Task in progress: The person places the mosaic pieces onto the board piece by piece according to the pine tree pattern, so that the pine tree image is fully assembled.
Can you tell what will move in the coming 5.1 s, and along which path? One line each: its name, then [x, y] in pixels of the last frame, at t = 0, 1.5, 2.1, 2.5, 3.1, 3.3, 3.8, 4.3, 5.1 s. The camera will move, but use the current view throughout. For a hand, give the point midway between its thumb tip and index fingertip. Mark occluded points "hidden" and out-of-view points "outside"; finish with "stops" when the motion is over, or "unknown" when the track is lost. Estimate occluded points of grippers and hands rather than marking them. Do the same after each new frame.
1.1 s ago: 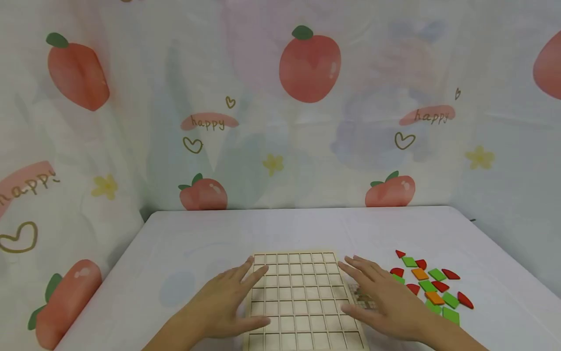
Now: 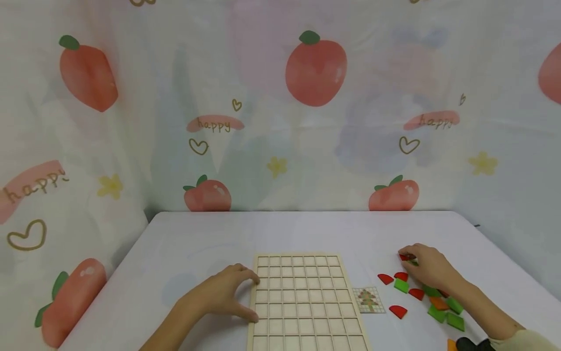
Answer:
red triangle piece: [404, 257] [323, 256] [296, 257] [296, 261] stops
right hand: [410, 259] [329, 256] [305, 259] [304, 262] [330, 259] [342, 261] [377, 269] [402, 286] [408, 287]

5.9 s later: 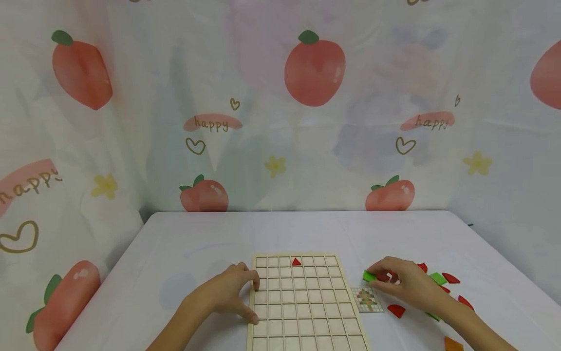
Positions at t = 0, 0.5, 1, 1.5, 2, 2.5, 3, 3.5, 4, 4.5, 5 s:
green square piece: [369, 277] [327, 273] [305, 274] [296, 271] stops
right hand: [378, 278] [338, 275] [315, 273] [309, 275] [314, 271] [336, 274] [363, 273] [392, 273] [402, 277] [401, 275] [393, 271]

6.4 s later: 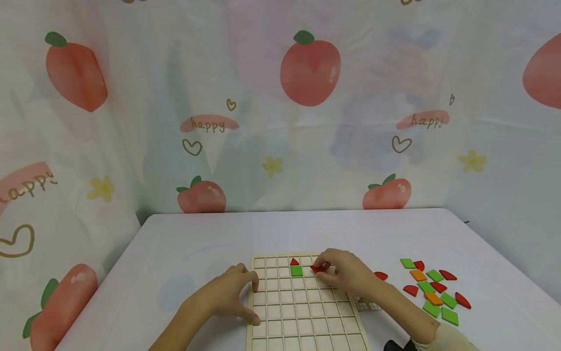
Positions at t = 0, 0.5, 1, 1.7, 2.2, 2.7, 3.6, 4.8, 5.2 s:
red quarter-circle piece: [410, 290] [410, 290] [410, 290] hidden hidden [410, 289] [401, 286] [324, 268] [303, 268]
right hand: [325, 271] [317, 272] [323, 273] [367, 274] [400, 282] [416, 292] [408, 288] [335, 270] [314, 271]

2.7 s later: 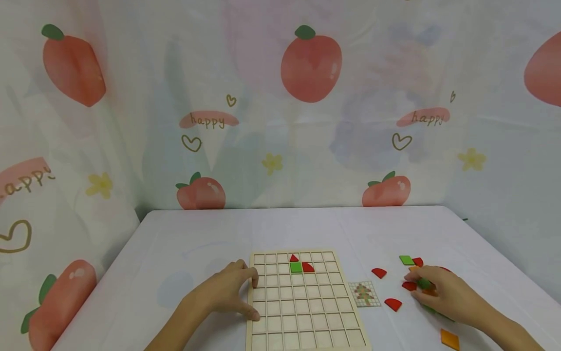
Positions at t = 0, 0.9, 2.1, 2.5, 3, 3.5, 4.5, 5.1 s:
red quarter-circle piece: [408, 286] [400, 283] [323, 265] [303, 265] [285, 269] stops
right hand: [415, 289] [407, 285] [335, 267] [313, 268] [297, 271] [296, 272] [346, 266] [388, 268]

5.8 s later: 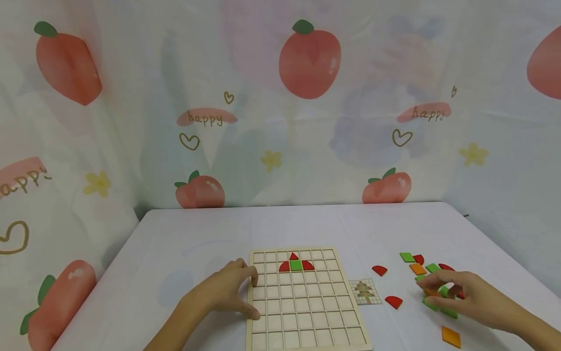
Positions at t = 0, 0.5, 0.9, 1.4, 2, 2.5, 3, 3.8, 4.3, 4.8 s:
orange square piece: [451, 336] [451, 336] [450, 335] [445, 334] [401, 309] [363, 290] [334, 282] [301, 278] [296, 277] [296, 277]
right hand: [432, 293] [450, 323] [455, 328] [446, 329] [406, 308] [368, 288] [340, 283] [310, 278] stops

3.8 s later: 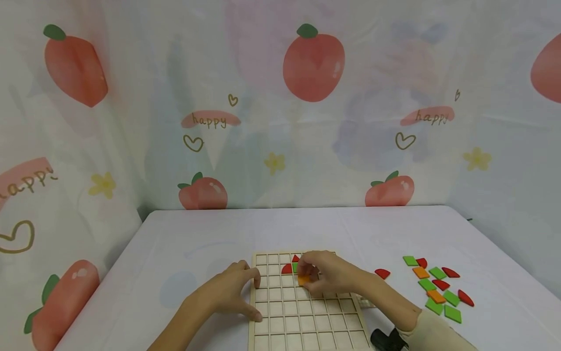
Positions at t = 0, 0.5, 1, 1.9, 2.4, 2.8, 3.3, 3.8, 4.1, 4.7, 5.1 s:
right hand: [312, 280] [310, 283] [312, 282] [363, 273] [394, 274] [413, 277] [431, 275] [442, 272] [440, 272] [436, 269] [434, 268]

